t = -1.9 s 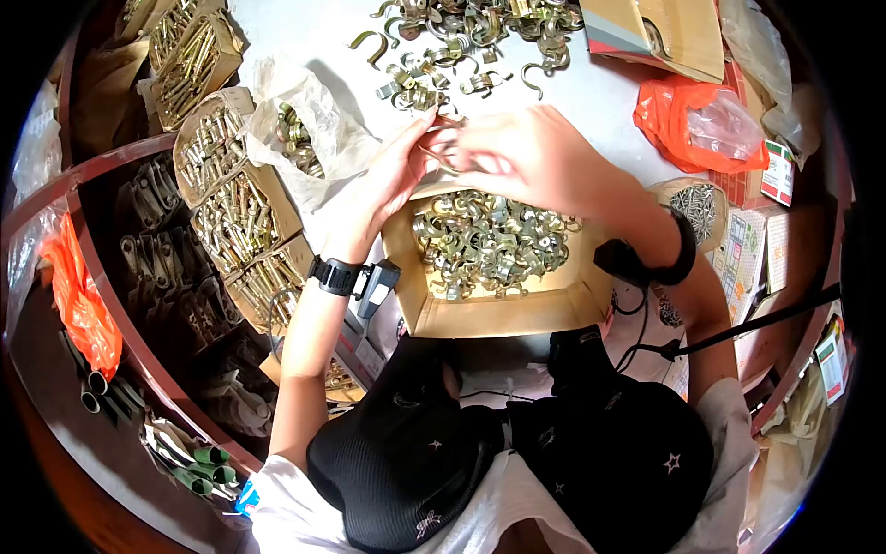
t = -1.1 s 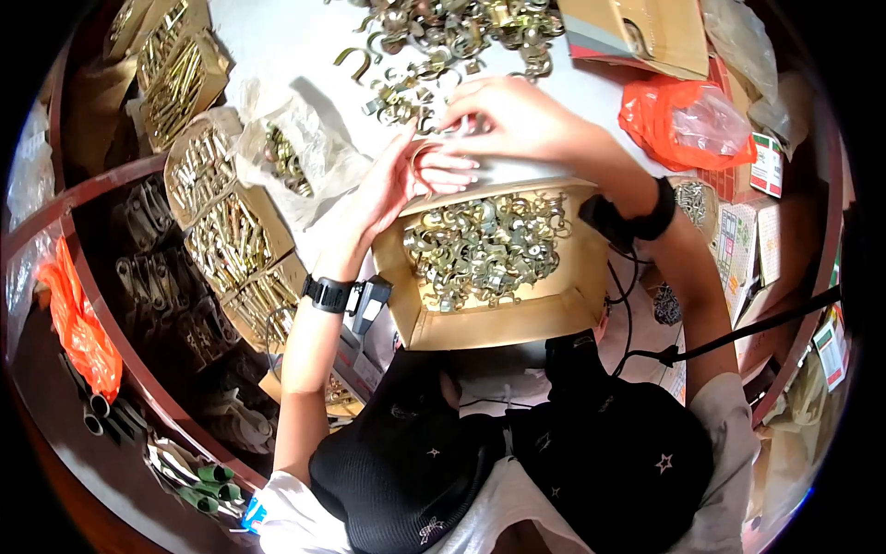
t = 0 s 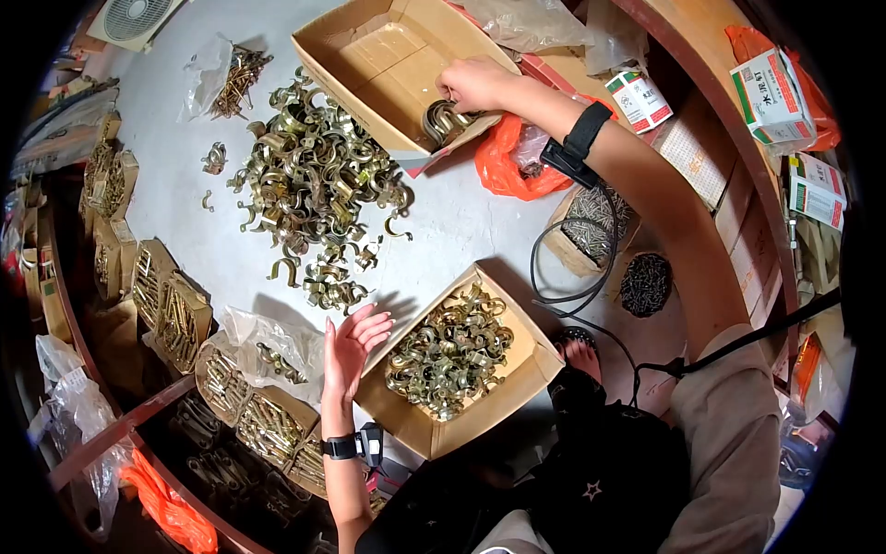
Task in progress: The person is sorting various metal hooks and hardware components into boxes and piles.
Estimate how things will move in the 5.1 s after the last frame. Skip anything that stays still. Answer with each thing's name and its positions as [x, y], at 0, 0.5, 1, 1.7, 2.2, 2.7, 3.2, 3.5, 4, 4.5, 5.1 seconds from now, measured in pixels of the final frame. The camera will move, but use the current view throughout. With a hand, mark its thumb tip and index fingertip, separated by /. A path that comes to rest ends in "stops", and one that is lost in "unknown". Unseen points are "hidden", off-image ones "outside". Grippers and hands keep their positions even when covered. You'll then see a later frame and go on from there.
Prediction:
brass pipe clamp: [395, 226] [395, 226] [395, 226] [395, 226] [395, 226] [395, 226] [395, 226] [395, 226] [393, 225] [381, 267] [398, 261]
right hand: [456, 101]/[453, 93] [449, 91]/[447, 87] [458, 90]/[454, 83] [448, 86]/[446, 86] [444, 80]/[446, 82] [447, 82]/[443, 80] [418, 107]/[413, 98] [372, 84]/[379, 79] [404, 235]/[407, 223] [392, 275]/[397, 276] [405, 268]/[390, 253]

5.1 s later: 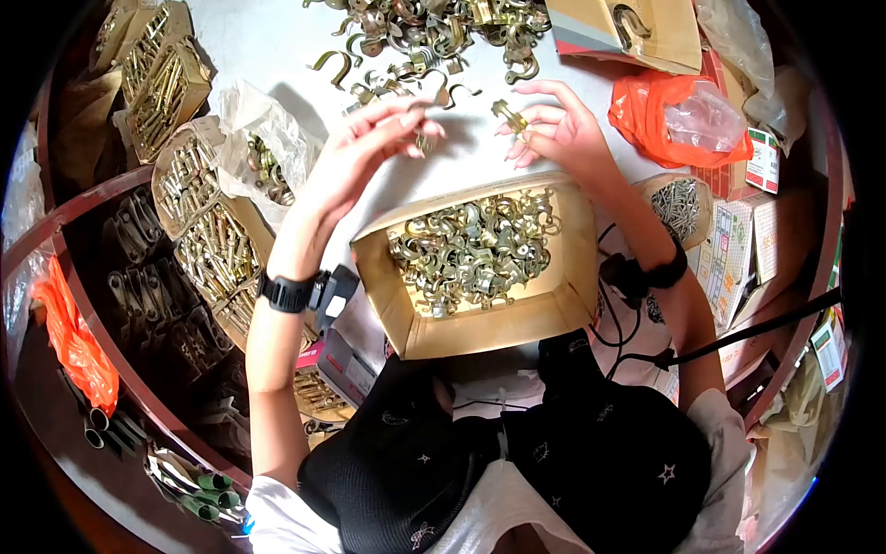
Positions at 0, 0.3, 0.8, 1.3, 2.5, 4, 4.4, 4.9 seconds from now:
brass pipe clamp: [511, 119] [508, 122] [513, 136] [451, 186] hidden hidden hidden hidden
thin metal pipe clamp: [461, 91] [461, 91] [461, 91] [461, 91] [461, 91] [461, 91] [458, 90] [438, 159]
left hand: [414, 115]/[436, 101] [463, 266]/[480, 242] [456, 254]/[453, 222] [451, 221]/[443, 203] [280, 182]/[275, 185] [328, 135]/[337, 153] [376, 167]/[341, 160] [368, 186]/[341, 163]
right hand: [526, 130]/[517, 104] [527, 129]/[496, 93] [520, 139]/[498, 123] [459, 161]/[424, 164] [476, 156]/[461, 145] [465, 159]/[461, 156] [472, 93]/[481, 74] [472, 160]/[483, 154]

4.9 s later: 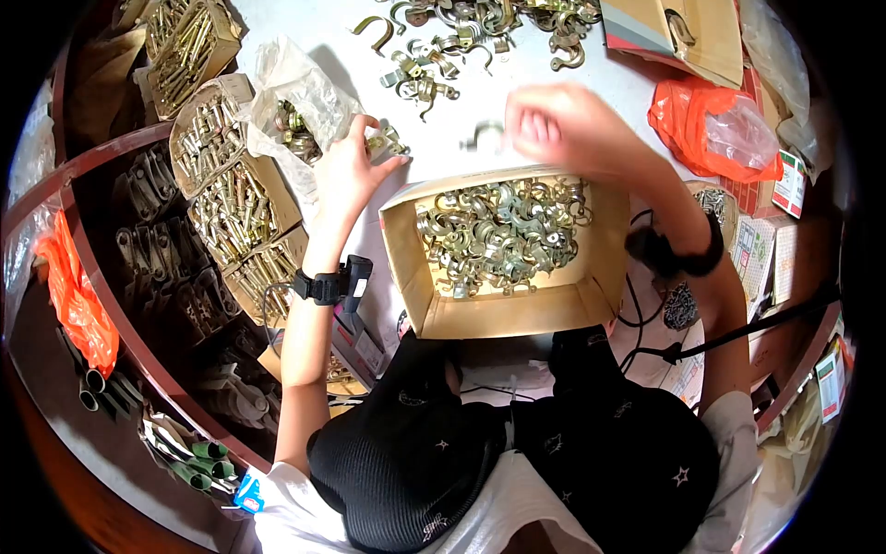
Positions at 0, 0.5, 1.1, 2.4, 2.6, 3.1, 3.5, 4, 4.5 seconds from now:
left hand: [401, 156]/[375, 130] [396, 125]/[385, 122] [508, 249]/[500, 228] [470, 232]/[470, 209] [475, 275]/[478, 262] [474, 308]/[479, 296] [430, 213]/[419, 187] [417, 85]/[404, 72] [403, 89]/[399, 78]
right hand: [520, 138]/[531, 134] [543, 172]/[554, 157] [490, 70]/[504, 64] [549, 239]/[559, 237] [525, 270]/[539, 267] [498, 315]/[516, 314] [554, 254]/[581, 252] [462, 110]/[489, 94] [489, 124]/[497, 116]

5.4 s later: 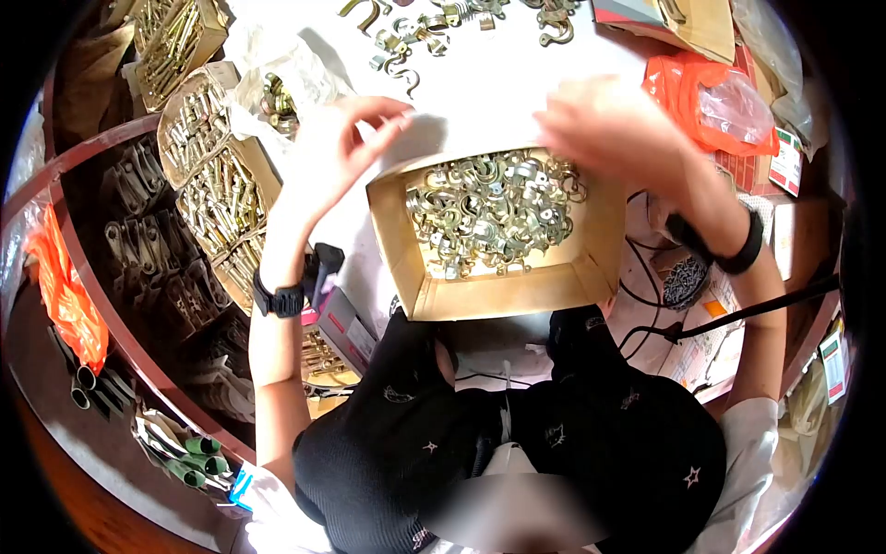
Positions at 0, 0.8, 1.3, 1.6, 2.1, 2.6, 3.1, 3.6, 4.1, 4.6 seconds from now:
bunch of brass clamps: hidden [365, 43] [367, 95] [353, 102] [400, 110] [411, 118] [438, 162] hidden hidden hidden
small silver pipe clamp: hidden hidden [423, 26] [479, 23] [512, 120] hidden hidden hidden hidden hidden
left hand: [400, 116]/[405, 105] [362, 54]/[358, 30] [320, 72]/[358, 64] [336, 61]/[364, 71] [341, 61]/[420, 39] [369, 72]/[434, 59] [447, 167]/[457, 162] [439, 183]/[438, 165] [403, 61]/[396, 54] [268, 103]/[258, 109]
right hand: [554, 120]/[564, 114] [421, 42]/[402, 16] [441, 42]/[426, 11] [510, 23]/[470, 1] [515, 146]/[488, 152] [512, 242]/[493, 205] [506, 241]/[518, 231] [566, 202]/[575, 194] [554, 206]/[568, 199] [548, 203]/[564, 199]

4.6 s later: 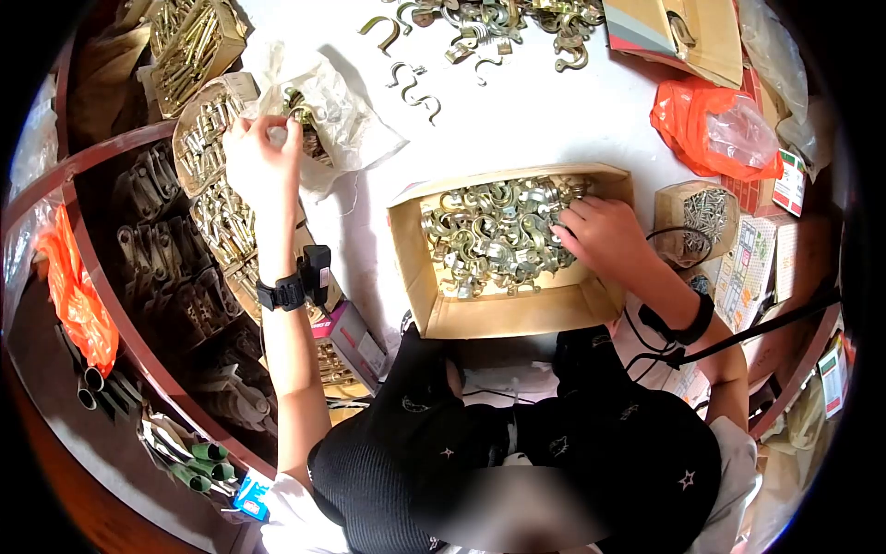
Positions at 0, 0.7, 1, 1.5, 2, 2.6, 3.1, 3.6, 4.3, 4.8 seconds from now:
brass pipe clamp: [428, 104] [428, 104] [428, 104] [421, 98] [450, 128] hidden hidden hidden hidden hidden
small metal pipe clamp: [411, 87] [411, 87] [411, 87] [411, 87] [411, 87] [411, 87] [411, 87] [411, 87] [411, 87] [430, 97]
wide silver pipe clamp: hidden hidden hidden hidden hidden [572, 65] [576, 88] [591, 100] [585, 103] [609, 105]
left hand: [291, 120]/[281, 125] [348, 84]/[331, 75] [414, 101]/[394, 92] [400, 95]/[388, 93] [430, 132]/[422, 131] [495, 290]/[487, 281] [405, 71]/[394, 51] [402, 85]/[401, 65] [439, 114]/[437, 96] [415, 92]/[413, 85]
right hand: [560, 227]/[575, 224] [555, 220]/[574, 222] [592, 136]/[607, 138] [505, 59]/[509, 50] [553, 192]/[554, 190] [586, 58]/[598, 58] [596, 100]/[606, 99] [610, 89]/[631, 95] [597, 99]/[586, 87] [552, 234]/[551, 229]

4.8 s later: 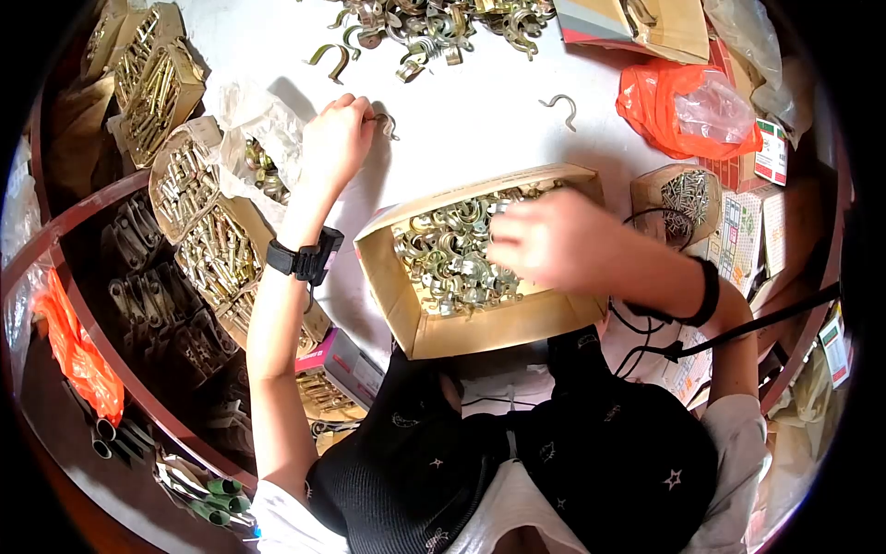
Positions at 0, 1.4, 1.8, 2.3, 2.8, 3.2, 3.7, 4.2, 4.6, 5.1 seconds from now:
clear plastic bag of clamps: [263, 152] [263, 152] [269, 160] [250, 166] [256, 171] [221, 191] [221, 191] [255, 178] [261, 182] [262, 191]
wide silver pipe clamp: [562, 107] [541, 109] [482, 160] [369, 150] [289, 150] [268, 152] [272, 227] [294, 145] hidden hidden
left hand: [368, 119]/[366, 112] [354, 103]/[338, 106] [290, 139]/[281, 139] [270, 203]/[244, 175] [260, 171]/[245, 171] [225, 170]/[250, 171] [255, 197]/[284, 190] [270, 203]/[260, 191] [242, 223]/[245, 216] [380, 244]/[358, 218]
right hand: [516, 251]/[515, 246] [558, 110]/[576, 116] [503, 152]/[529, 150] [291, 197]/[295, 183] [294, 147]/[319, 135] [276, 141]/[266, 136] [273, 210]/[256, 199] [299, 140]/[308, 134] [314, 184]/[294, 156] unknown

